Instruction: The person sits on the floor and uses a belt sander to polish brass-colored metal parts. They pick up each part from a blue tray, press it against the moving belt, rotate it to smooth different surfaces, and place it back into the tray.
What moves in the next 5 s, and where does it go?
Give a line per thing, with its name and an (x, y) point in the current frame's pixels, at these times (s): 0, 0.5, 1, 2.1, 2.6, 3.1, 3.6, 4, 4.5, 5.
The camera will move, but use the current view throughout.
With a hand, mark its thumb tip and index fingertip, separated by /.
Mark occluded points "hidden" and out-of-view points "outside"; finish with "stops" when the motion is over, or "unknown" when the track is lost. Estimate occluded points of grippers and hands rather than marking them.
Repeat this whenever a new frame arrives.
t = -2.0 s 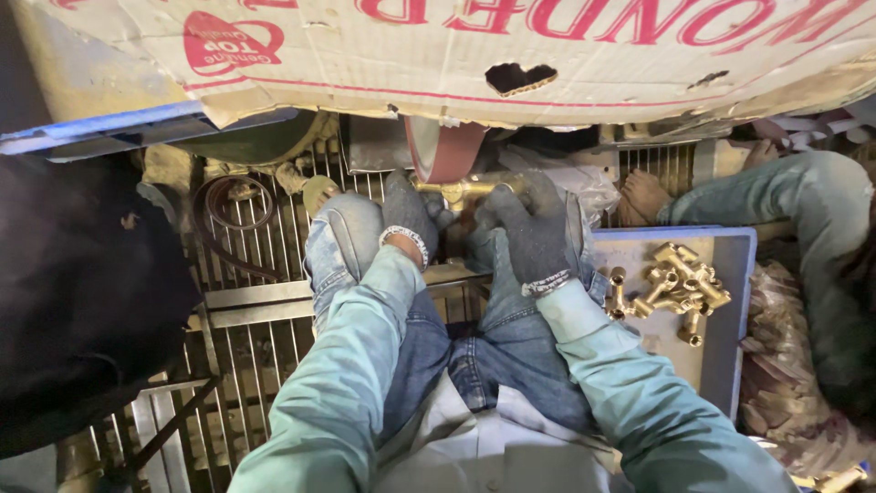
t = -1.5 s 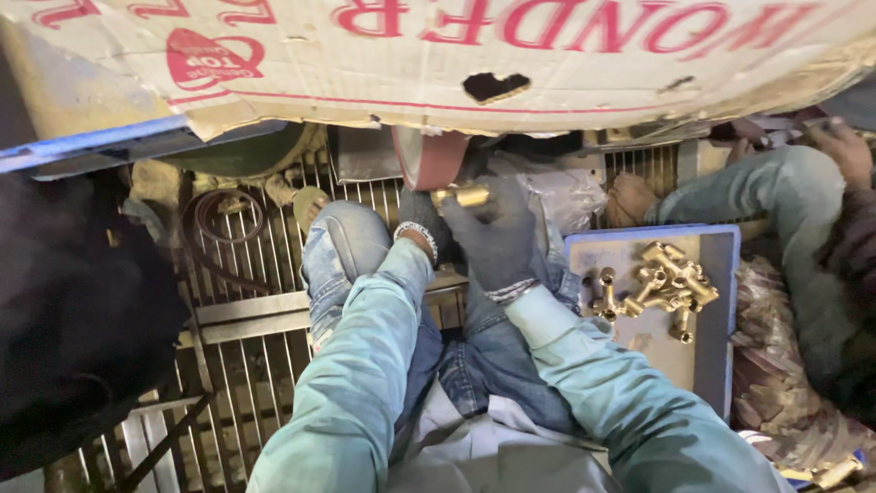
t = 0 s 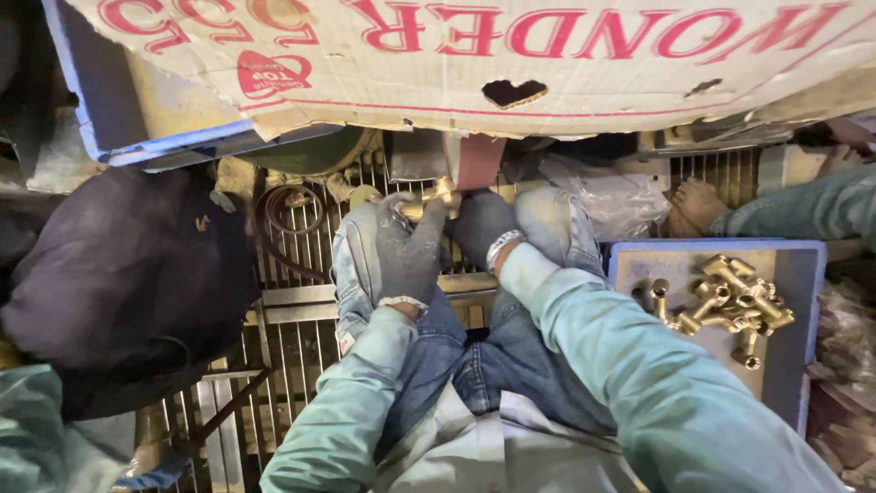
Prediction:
brass cross-shaped faucet body: (441, 200) (472, 242) (494, 199) (474, 187) (523, 208) (463, 206) (451, 190) (448, 181) (453, 183) (459, 201)
left hand: (440, 198)/(419, 192) (410, 239)/(428, 235) (483, 220)/(457, 221) (416, 184)/(436, 200) (462, 232)/(443, 201) (417, 216)/(411, 206) (409, 186)/(403, 180) (395, 167)/(402, 174) (411, 171)/(407, 163) (387, 182)/(410, 188)
right hand: (446, 215)/(462, 208) (531, 228)/(508, 223) (547, 200)/(543, 199) (530, 199)/(516, 174) (566, 218)/(569, 209) (522, 178)/(501, 190) (484, 197)/(478, 188) (494, 207)/(489, 191) (498, 208)/(500, 187) (519, 186)/(508, 192)

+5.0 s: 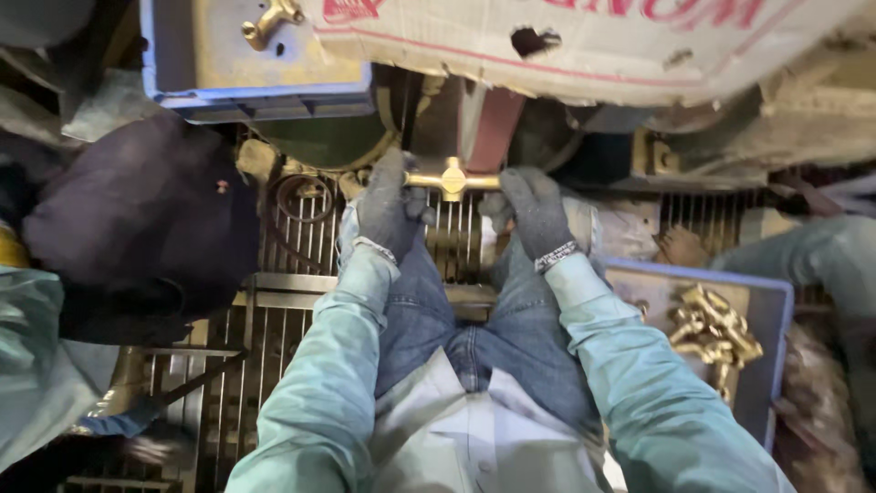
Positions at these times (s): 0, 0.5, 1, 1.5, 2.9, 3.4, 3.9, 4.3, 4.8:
brass cross-shaped faucet body: (453, 181) (520, 259) (498, 212) (485, 200) (509, 178) (463, 190) (453, 186) (450, 175) (442, 183)
left hand: (394, 151)/(413, 162) (427, 233)/(447, 233) (437, 188)/(449, 209) (475, 222)/(448, 196) (453, 177)/(444, 154) (421, 191)/(419, 180) (425, 182)/(416, 177) (414, 155)/(416, 166) (402, 158)/(408, 175)
right hand: (506, 176)/(496, 183) (495, 300)/(497, 287) (553, 208)/(534, 201) (524, 199)/(519, 201) (548, 194)/(554, 160) (515, 171)/(501, 182) (463, 216)/(488, 212) (485, 204)/(474, 192) (489, 220)/(486, 198)

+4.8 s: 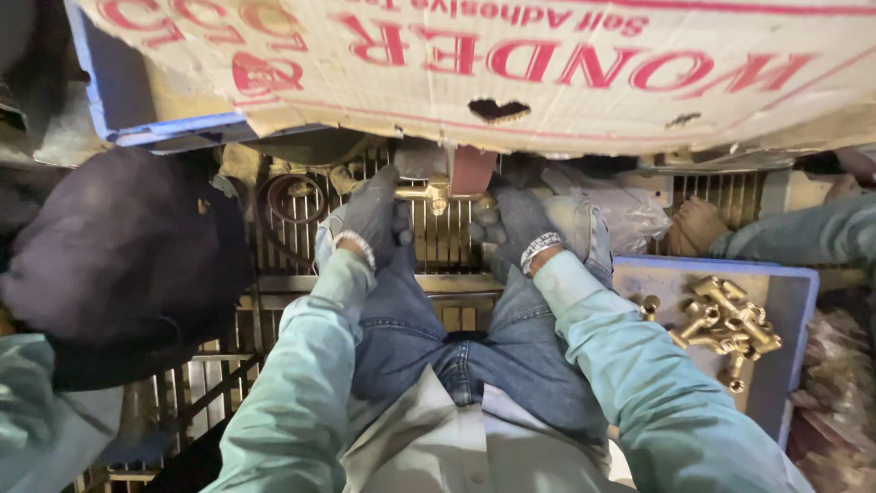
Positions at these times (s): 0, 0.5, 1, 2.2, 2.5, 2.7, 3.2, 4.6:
brass cross-shaped faucet body: (438, 193) (449, 249) (501, 237) (488, 210) (519, 248) (525, 293) (493, 224) (485, 215)
left hand: (391, 172)/(399, 189) (392, 223)/(407, 211) (486, 258)/(489, 233) (476, 212)/(477, 214) (483, 262)/(488, 237) (440, 243)/(459, 249) (437, 191)/(447, 216) (431, 188)/(438, 200)
right hand: (493, 227)/(489, 204) (495, 278)/(513, 214) (494, 253)/(505, 210) (503, 223)/(498, 200) (536, 234)/(505, 241) (548, 286)/(516, 265) (534, 209)/(531, 219) (522, 208)/(522, 213)

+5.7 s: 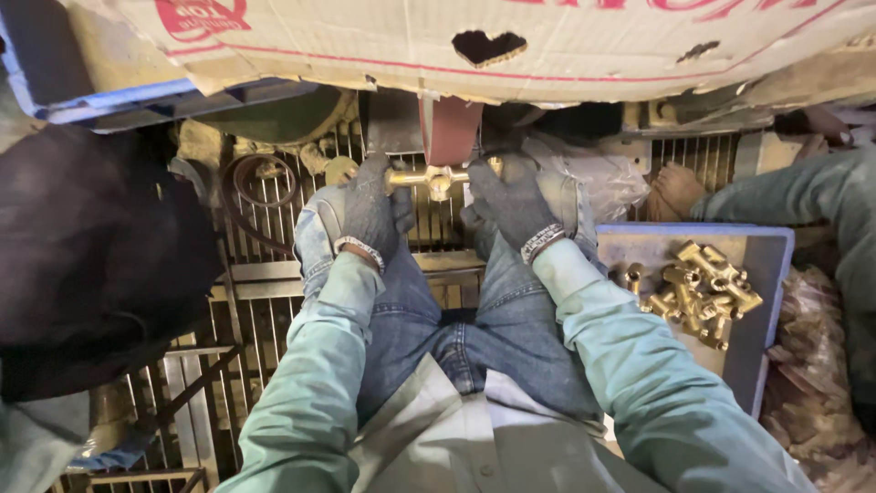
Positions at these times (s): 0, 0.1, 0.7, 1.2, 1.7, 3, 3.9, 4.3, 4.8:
brass cross-shaped faucet body: (438, 179) (440, 177) (428, 301) (361, 221) (269, 111) stops
brass cross-shaped faucet body: (634, 281) (634, 281) (637, 289) (640, 295) (722, 282) (470, 171) (485, 184) (436, 184) (415, 172)
left hand: (384, 152)/(392, 169) (384, 153)/(393, 170) (345, 221)/(349, 219) (130, 110)/(159, 116) (389, 226)/(406, 248) (404, 143)/(417, 158) (469, 188)/(464, 178) (380, 181)/(390, 178) (388, 180)/(378, 173)
right hand: (475, 165)/(474, 174) (474, 165)/(474, 177) (589, 250)/(605, 231) (616, 296)/(645, 295) (763, 280)/(741, 262) (524, 163)/(508, 164) (532, 178)/(535, 186) (499, 176)/(490, 170) (447, 177)/(426, 174)

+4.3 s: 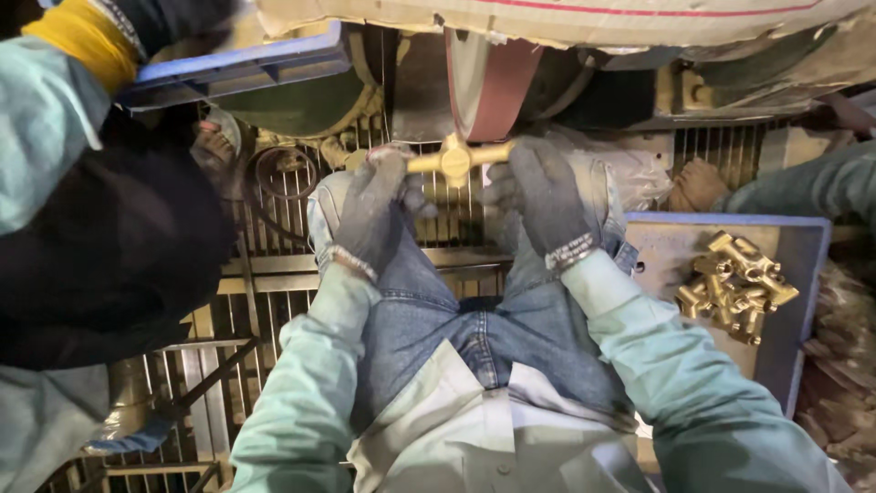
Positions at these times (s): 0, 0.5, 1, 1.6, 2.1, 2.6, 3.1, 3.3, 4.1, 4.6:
brass cross-shaped faucet body: (456, 160) (434, 149) (431, 176) (487, 159) (480, 156) (462, 144) (511, 154) (484, 166) (448, 144) (438, 143)
left hand: (399, 156)/(408, 153) (407, 156)/(395, 149) (412, 182)/(397, 170) (468, 180)/(449, 152) (414, 137)/(431, 148) (417, 169)/(417, 169) (434, 163)/(420, 126) (428, 166)/(422, 140) (399, 130)/(398, 138) (389, 125)/(398, 150)
right hand: (520, 153)/(510, 148) (466, 154)/(444, 151) (434, 212)/(427, 203) (543, 161)/(540, 164) (532, 137)/(527, 136) (517, 161)/(524, 154) (557, 160)/(555, 137) (553, 140)/(527, 138) (490, 177)/(481, 159) (498, 173)/(493, 161)

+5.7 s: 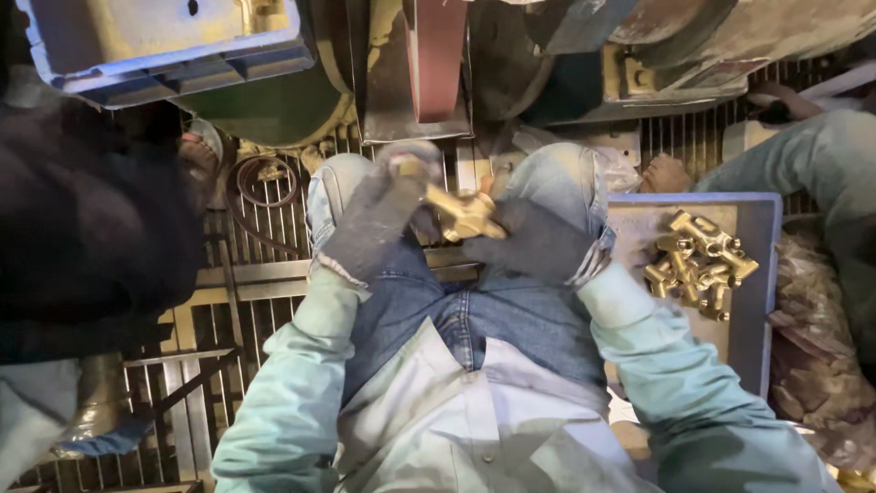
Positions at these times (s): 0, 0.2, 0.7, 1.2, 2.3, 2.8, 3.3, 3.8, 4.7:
brass cross-shaped faucet body: (468, 214) (465, 160) (453, 157) (446, 149) (431, 151) (416, 149) (413, 143) (412, 145) (468, 147)
left hand: (408, 172)/(420, 158) (400, 144)/(421, 164) (429, 155)/(422, 154) (384, 133)/(398, 146) (381, 149)/(378, 139) (381, 139)/(372, 135) (364, 119)/(373, 138) (364, 124)/(372, 140) (456, 168)/(457, 149)
right hand: (479, 254)/(486, 241) (512, 170)/(512, 142) (493, 144)/(489, 146) (498, 159)/(487, 133) (480, 126)/(467, 143) (446, 174)/(452, 173) (459, 176)/(458, 160) (459, 149)/(462, 152) (465, 170)/(470, 134)

